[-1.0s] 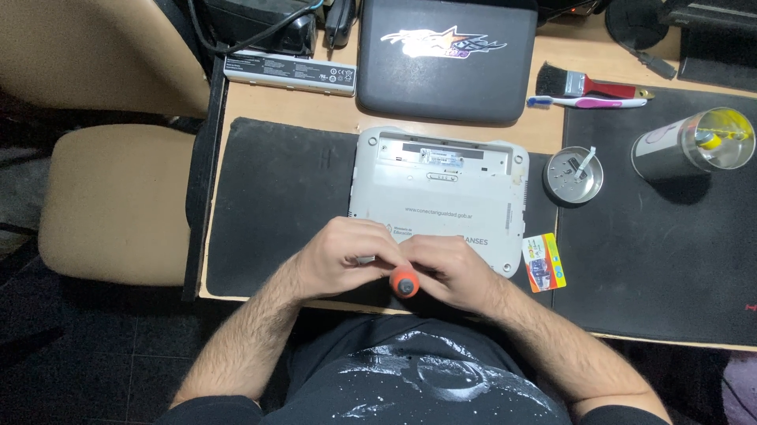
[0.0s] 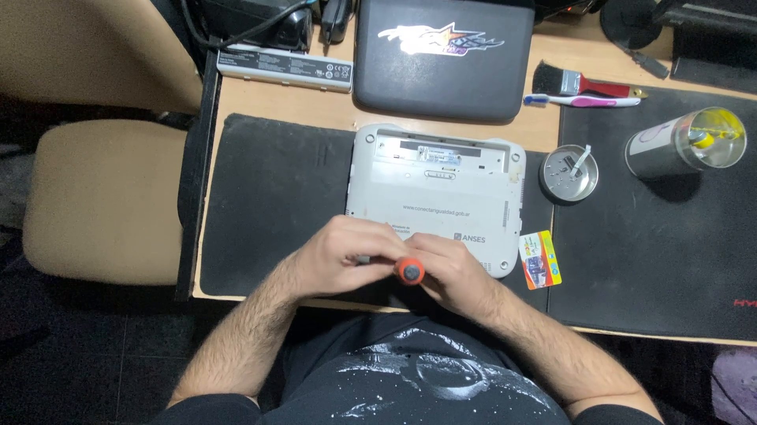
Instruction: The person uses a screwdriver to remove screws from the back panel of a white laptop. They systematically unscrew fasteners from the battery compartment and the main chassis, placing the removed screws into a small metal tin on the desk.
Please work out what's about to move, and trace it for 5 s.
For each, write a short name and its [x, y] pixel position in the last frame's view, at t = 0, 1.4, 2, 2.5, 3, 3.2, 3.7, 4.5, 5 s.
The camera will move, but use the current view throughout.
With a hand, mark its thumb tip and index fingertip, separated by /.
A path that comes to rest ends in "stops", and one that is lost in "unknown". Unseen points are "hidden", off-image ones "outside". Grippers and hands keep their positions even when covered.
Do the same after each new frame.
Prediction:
orange-handled screwdriver: [409, 270] [669, 146] [630, 70] [695, 112] [534, 177] [419, 211] [416, 238] [392, 270] [367, 259]
left hand: [402, 264]/[417, 270] [350, 213]/[354, 205] [358, 214]/[361, 207] [359, 210]/[362, 202] [366, 268]/[362, 214] [360, 244]/[362, 214] [362, 241]/[378, 215] [363, 262]/[390, 255] [392, 257]/[385, 236]
right hand: [398, 271]/[393, 264] [610, 151]/[611, 153] [556, 99]/[559, 103] [606, 146]/[594, 148] [447, 220]/[433, 221] [378, 243]/[365, 241] [377, 253]/[379, 257] [373, 269]/[368, 257] [358, 265]/[372, 260]

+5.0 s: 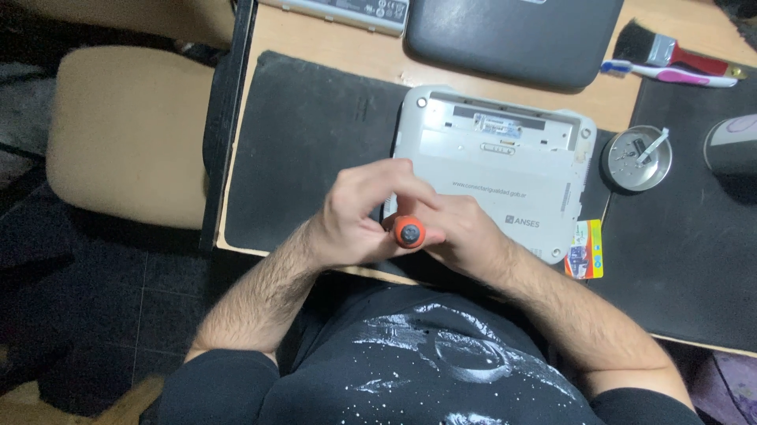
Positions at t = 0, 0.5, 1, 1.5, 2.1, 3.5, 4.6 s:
orange-handled screwdriver: [409, 231] [392, 240] [418, 237] [434, 229] [429, 239] outside [682, 167]
left hand: [446, 236]/[439, 211] [412, 240]/[415, 234] [413, 234]/[429, 229] [423, 223]/[409, 225] [419, 229]/[408, 231] [396, 136]/[393, 145] [401, 126]/[394, 108]
right hand: [393, 234]/[409, 231] [397, 230]/[398, 230] [401, 231]/[405, 235] [402, 235]/[389, 227] [395, 236]/[406, 239] [715, 137]/[691, 149] [670, 228]/[693, 212]

